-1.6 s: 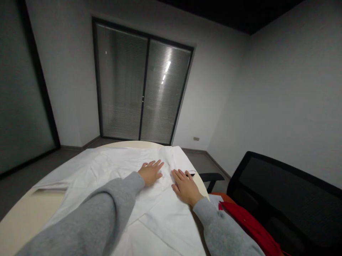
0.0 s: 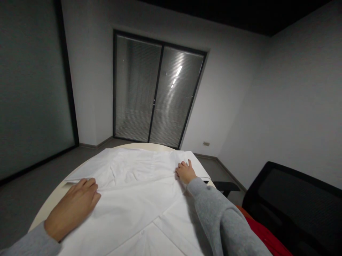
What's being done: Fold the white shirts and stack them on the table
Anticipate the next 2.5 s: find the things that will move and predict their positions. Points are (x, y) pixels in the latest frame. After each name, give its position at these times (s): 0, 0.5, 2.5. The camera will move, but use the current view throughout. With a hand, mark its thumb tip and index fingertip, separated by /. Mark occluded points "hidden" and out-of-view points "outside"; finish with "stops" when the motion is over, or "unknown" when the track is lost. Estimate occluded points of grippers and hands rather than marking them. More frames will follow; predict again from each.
white shirt: (143, 201) (144, 200) (138, 228)
left hand: (93, 195)/(93, 203) (101, 202)/(108, 189) outside
right hand: (178, 172)/(177, 172) (180, 173)/(177, 168) outside

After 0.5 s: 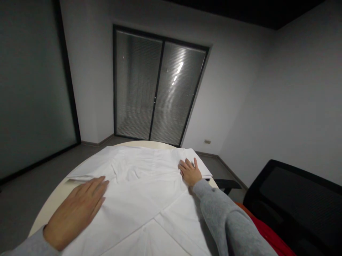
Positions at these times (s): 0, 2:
white shirt: (145, 198) (139, 225)
left hand: (102, 199)/(109, 186) outside
right hand: (181, 171)/(178, 166) outside

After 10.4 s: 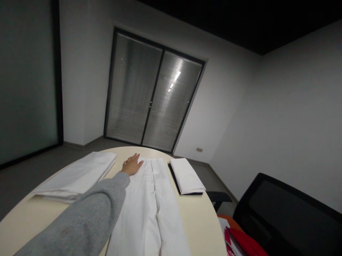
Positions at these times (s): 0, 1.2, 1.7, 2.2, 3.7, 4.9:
white shirt: (149, 217) outside outside outside (138, 242) (139, 255)
left hand: (142, 163)/(139, 157) outside/(156, 243) unknown

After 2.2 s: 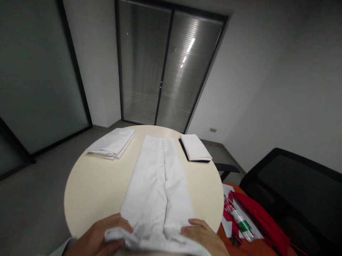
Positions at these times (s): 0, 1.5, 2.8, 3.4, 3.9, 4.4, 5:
white shirt: (159, 199) (156, 179) (157, 187) hidden hidden (152, 176) (154, 173)
left hand: (123, 238)/(131, 233) (129, 186)/(128, 167) (119, 199)/(130, 182) unknown
right hand: (191, 251)/(181, 242) (176, 199)/(174, 198) (174, 218)/(172, 194) unknown

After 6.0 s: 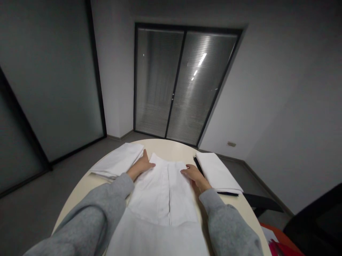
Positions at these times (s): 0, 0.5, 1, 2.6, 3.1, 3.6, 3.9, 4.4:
white shirt: (163, 213) (161, 222) (158, 231) hidden (160, 241) (160, 228) (160, 224) (158, 221)
left hand: (154, 166)/(144, 151) (141, 208)/(141, 184) (131, 222)/(134, 209) unknown
right hand: (181, 169)/(182, 169) (184, 178)/(185, 166) (188, 239)/(186, 235) unknown

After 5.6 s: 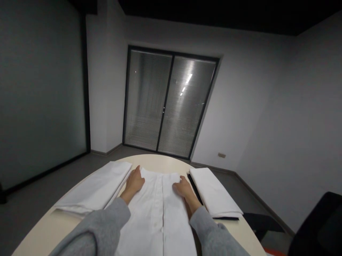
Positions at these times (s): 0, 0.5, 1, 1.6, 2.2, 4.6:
white shirt: (157, 220) (154, 250) outside outside outside outside
left hand: (141, 181)/(139, 167) (144, 176)/(147, 175) (108, 239)/(134, 225) outside outside outside/(106, 238)
right hand: (175, 186)/(178, 179) (183, 187)/(180, 184) (198, 240)/(186, 238) (182, 212)/(172, 207) (164, 207)/(168, 201) outside

